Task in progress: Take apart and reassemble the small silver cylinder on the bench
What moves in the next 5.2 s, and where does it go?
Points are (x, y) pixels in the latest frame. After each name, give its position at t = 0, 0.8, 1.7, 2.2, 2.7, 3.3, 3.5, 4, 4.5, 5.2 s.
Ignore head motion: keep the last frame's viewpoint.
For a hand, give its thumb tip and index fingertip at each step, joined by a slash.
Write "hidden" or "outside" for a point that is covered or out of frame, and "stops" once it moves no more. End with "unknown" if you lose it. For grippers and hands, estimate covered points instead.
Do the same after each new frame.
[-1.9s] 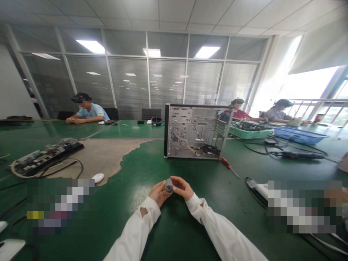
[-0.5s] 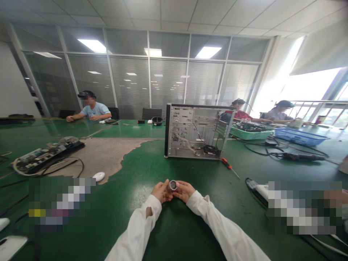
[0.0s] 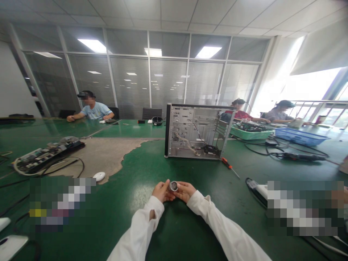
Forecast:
small silver cylinder: (173, 186) (175, 182) (166, 181) (167, 181) (172, 184) (176, 187) (174, 185) (167, 185) (166, 185) (164, 183)
left hand: (170, 178)/(168, 186) (171, 188)/(171, 179) (166, 179)/(161, 175) (166, 180)/(161, 178) (173, 190)/(174, 182) (173, 192)/(174, 182) (172, 193)/(174, 183) (172, 191)/(169, 183) (172, 193)/(170, 182) (167, 188)/(165, 179)
right hand: (177, 185)/(174, 183) (180, 179)/(175, 183) (180, 182)/(176, 182) (180, 183)/(177, 180) (178, 183)/(180, 179) (174, 191)/(179, 175) (174, 193)/(176, 176) (175, 190)/(175, 177) (172, 183)/(170, 179) (180, 181)/(178, 179)

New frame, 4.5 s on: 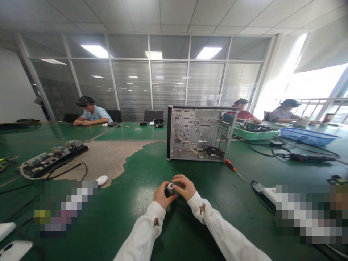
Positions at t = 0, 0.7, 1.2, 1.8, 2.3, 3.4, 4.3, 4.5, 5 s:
small silver cylinder: (169, 189) (167, 186) (165, 186) (165, 185) (165, 186) (166, 185) (171, 189) (177, 199) (283, 237)
left hand: (175, 197)/(172, 185) (170, 192)/(168, 182) (162, 194)/(164, 180) (162, 194)/(164, 181) (163, 194)/(164, 181) (163, 193)/(165, 181) (164, 193)/(167, 182) (166, 195)/(170, 184) (167, 193)/(170, 184)
right hand: (175, 187)/(172, 183) (183, 185)/(181, 183) (192, 191)/(183, 183) (193, 189)/(186, 184) (192, 189)/(185, 184) (192, 188)/(185, 184) (175, 197)/(174, 181) (176, 204)/(174, 192) (274, 241)/(277, 224)

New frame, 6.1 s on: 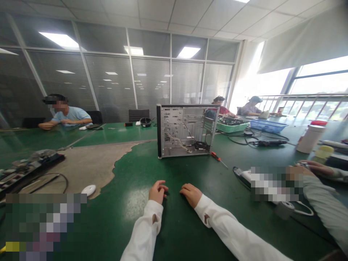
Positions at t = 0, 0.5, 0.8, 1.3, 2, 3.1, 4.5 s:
small silver cylinder: hidden (257, 195) (257, 195) (257, 195) (257, 195) (169, 185) (163, 186)
right hand: (184, 191)/(180, 194) (279, 195)/(275, 191) (284, 199)/(279, 195) (287, 200)/(281, 197) unknown

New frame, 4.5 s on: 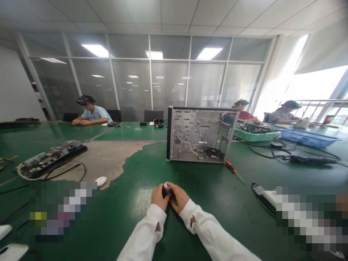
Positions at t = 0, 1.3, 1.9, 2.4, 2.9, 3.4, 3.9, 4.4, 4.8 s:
small silver cylinder: (167, 189) (168, 186) (169, 190) (169, 190) (172, 190) (174, 186) (174, 184) (168, 189) (167, 187)
left hand: (168, 195)/(167, 186) (170, 189)/(164, 178) (166, 185)/(166, 183) (166, 183)/(170, 187) (167, 184)/(171, 189) (173, 190)/(172, 188) (167, 186)/(169, 184) (171, 191)/(169, 184) (170, 192)/(167, 185)
right hand: (174, 202)/(168, 184) (174, 201)/(172, 182) (174, 195)/(172, 181) (174, 191)/(171, 184) (174, 183)/(169, 185) (180, 180)/(171, 184) (177, 183)/(175, 182) (171, 200)/(172, 180) (173, 198)/(173, 179)

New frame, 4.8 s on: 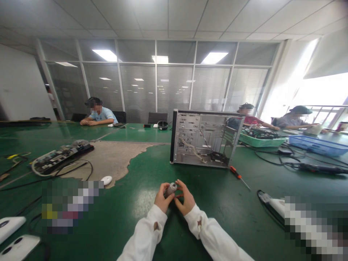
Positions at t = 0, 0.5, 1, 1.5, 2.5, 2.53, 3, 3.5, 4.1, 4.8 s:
small silver cylinder: (171, 189) (173, 193) (173, 194) (168, 191) (168, 190) (168, 191) (168, 190) (174, 197) hidden hidden
tiny dark metal fitting: hidden hidden (178, 184) hidden hidden hidden (183, 192) (183, 192) (183, 192) hidden
left hand: (174, 194)/(171, 187) (176, 199)/(173, 191) (176, 200)/(175, 191) (171, 194)/(169, 186) (171, 195)/(169, 186) (171, 195)/(169, 186) (170, 195)/(169, 186) (171, 199)/(177, 194) stops
right hand: (177, 200)/(177, 181) (178, 199)/(174, 186) (180, 186)/(178, 185) (185, 194)/(181, 191) (183, 193)/(182, 194) (183, 193)/(182, 194) (186, 190)/(182, 186) (178, 203)/(173, 193) (254, 216)/(251, 208) (190, 203)/(182, 188)

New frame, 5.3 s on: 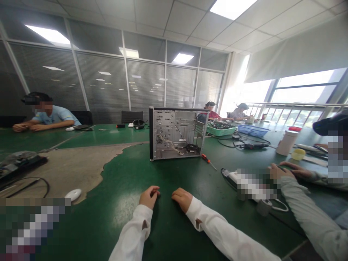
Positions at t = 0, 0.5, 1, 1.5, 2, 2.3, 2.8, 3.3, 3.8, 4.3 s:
small silver cylinder: (263, 209) hidden hidden hidden (255, 202) (190, 197) (151, 187) (152, 187) stops
left hand: (156, 193)/(159, 189) (156, 193)/(159, 189) (156, 193)/(159, 189) (156, 193)/(159, 189) (156, 193)/(159, 190) (156, 192)/(158, 188) (154, 193)/(149, 182) (154, 193)/(150, 183) (155, 190)/(152, 182) (151, 184)/(154, 182)
right hand: (175, 197)/(171, 201) (246, 183)/(244, 182) (245, 185)/(245, 185) (248, 188)/(246, 184) (249, 204)/(251, 192) (190, 202)/(187, 185) (158, 197)/(157, 177) (159, 199)/(152, 182) (157, 199)/(155, 180) (154, 200)/(155, 183)

